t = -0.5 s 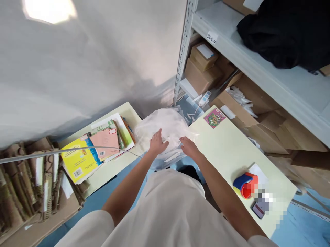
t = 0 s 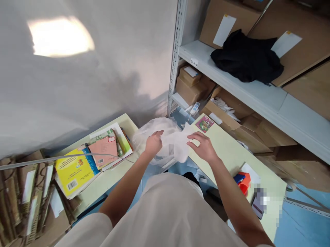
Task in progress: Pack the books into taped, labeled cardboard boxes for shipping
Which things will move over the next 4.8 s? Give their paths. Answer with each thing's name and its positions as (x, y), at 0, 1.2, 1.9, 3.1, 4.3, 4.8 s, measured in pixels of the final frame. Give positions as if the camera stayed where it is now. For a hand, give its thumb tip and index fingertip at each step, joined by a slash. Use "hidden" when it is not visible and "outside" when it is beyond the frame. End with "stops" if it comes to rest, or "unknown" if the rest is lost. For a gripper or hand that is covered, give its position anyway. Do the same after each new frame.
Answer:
small pink illustrated book: (205, 123) (205, 123) (205, 123) (206, 125) (217, 165) (218, 165)
white foam wrapping sheet: (174, 144) (211, 151) (208, 148) (203, 151) stops
left hand: (159, 141)/(164, 132) (197, 127)/(198, 125) (201, 153)/(202, 144) (203, 124)/(204, 123) (210, 166)/(215, 163) (212, 167)/(217, 163)
right hand: (189, 142)/(187, 139) (241, 168)/(238, 166) (220, 163)/(224, 157) (209, 128)/(208, 128) (219, 173)/(227, 173) (224, 170)/(225, 171)

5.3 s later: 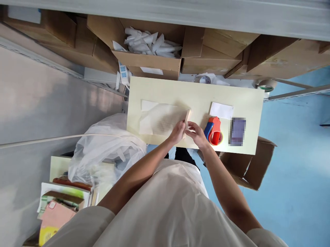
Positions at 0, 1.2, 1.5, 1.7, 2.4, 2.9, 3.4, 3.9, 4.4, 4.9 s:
small pink illustrated book: (187, 122) (192, 123) (179, 118) (177, 117) (187, 117) (172, 115) (162, 104) (145, 88) (146, 91) (146, 91)
white foam wrapping sheet: (165, 119) (177, 121) (172, 117) (172, 116) (184, 117) (172, 116) (161, 105) (145, 89) (146, 93) (146, 93)
right hand: (186, 129)/(187, 123) (194, 127)/(196, 124) (173, 122)/(175, 119) (171, 122)/(173, 118) (184, 125)/(188, 120) (175, 126)/(180, 120) (164, 116)/(167, 109) (153, 106)/(157, 97) (174, 146)/(174, 139) (165, 162)/(163, 155)

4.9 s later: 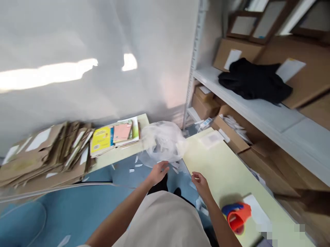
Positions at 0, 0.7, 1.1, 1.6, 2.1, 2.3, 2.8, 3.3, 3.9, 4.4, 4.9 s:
small cardboard box with white labels: (39, 145) (39, 145) (39, 145) (39, 145) (28, 155) (34, 162) (51, 160) (127, 154) (199, 179) (220, 166) (224, 171)
left hand: (169, 169)/(169, 165) (121, 168)/(124, 165) (106, 163)/(109, 160) (38, 169)/(36, 170) (20, 174)/(22, 176) (4, 187)/(12, 187) outside/(0, 174) (96, 141)/(103, 131) (188, 152)/(188, 146) (214, 146)/(213, 145) (219, 154)/(219, 140)
right hand: (192, 177)/(192, 174) (143, 161)/(144, 160) (123, 156)/(126, 155) (56, 160)/(58, 156) (31, 158)/(44, 156) (32, 168)/(45, 166) (71, 139)/(86, 128) (152, 153)/(157, 153) (219, 214)/(225, 211) (229, 192)/(239, 191) (228, 192)/(235, 191)

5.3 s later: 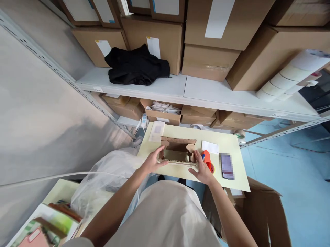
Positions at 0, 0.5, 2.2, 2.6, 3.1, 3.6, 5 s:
small cardboard box with white labels: (178, 152) (179, 154) (180, 157) (178, 157) (177, 159) stops
orange and blue tape dispenser: (207, 161) (207, 161) hidden (191, 150) (194, 152) (192, 151) (193, 158)
left hand: (167, 163)/(165, 147) (164, 156)/(164, 145) (175, 162)/(177, 152) (175, 159)/(178, 151) (173, 145)/(176, 144) (175, 147)/(176, 149) (172, 172)/(176, 148)
right hand: (190, 168)/(196, 150) (193, 162)/(197, 153) unknown

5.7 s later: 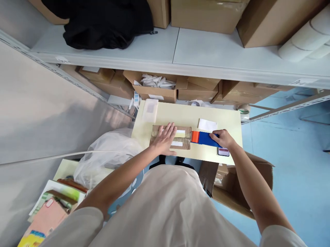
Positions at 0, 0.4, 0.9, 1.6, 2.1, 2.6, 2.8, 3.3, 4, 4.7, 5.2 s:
orange and blue tape dispenser: (205, 139) (215, 138) (207, 137) (211, 137) (208, 139) (202, 143) stops
left hand: (175, 152)/(177, 128) (189, 147)/(193, 129) (190, 149)/(192, 141) (187, 141)/(188, 137) (176, 135)/(178, 122) (158, 144)/(153, 132) (158, 140)/(156, 130) (160, 129)/(161, 126) (157, 131)/(160, 129) (165, 132)/(162, 134) (165, 149)/(163, 126)
right hand: (209, 135)/(216, 141) (215, 140)/(221, 144) (199, 137)/(204, 137) (197, 139)/(198, 139) (205, 147)/(205, 144) (183, 149)/(191, 131) (180, 143)/(187, 128) (189, 135)/(192, 131) (189, 140)/(198, 134) (187, 138)/(184, 139) (186, 146)/(194, 132)

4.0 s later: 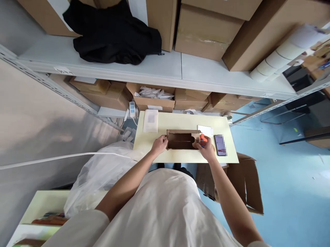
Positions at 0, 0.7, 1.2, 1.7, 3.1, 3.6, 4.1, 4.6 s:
small pink illustrated book: (151, 120) (151, 120) (151, 120) (151, 120) (152, 119) (179, 123) (186, 135) (181, 134)
white foam wrapping sheet: (151, 121) (151, 121) (151, 121) (151, 121) (152, 120) (179, 123) (186, 135) (181, 134)
left hand: (166, 139)/(167, 137) (175, 138)/(171, 141) (176, 155)/(171, 134) (175, 153)/(167, 129) (150, 127)/(148, 123) (163, 125)/(169, 121) (173, 133)/(179, 131) (171, 136)/(164, 124)
right hand: (198, 144)/(203, 137) (195, 142)/(191, 143) (195, 149)/(198, 136) (196, 153)/(197, 128) (191, 147)/(198, 130) (190, 146)/(198, 129) (191, 144)/(205, 128) (193, 142)/(207, 128)

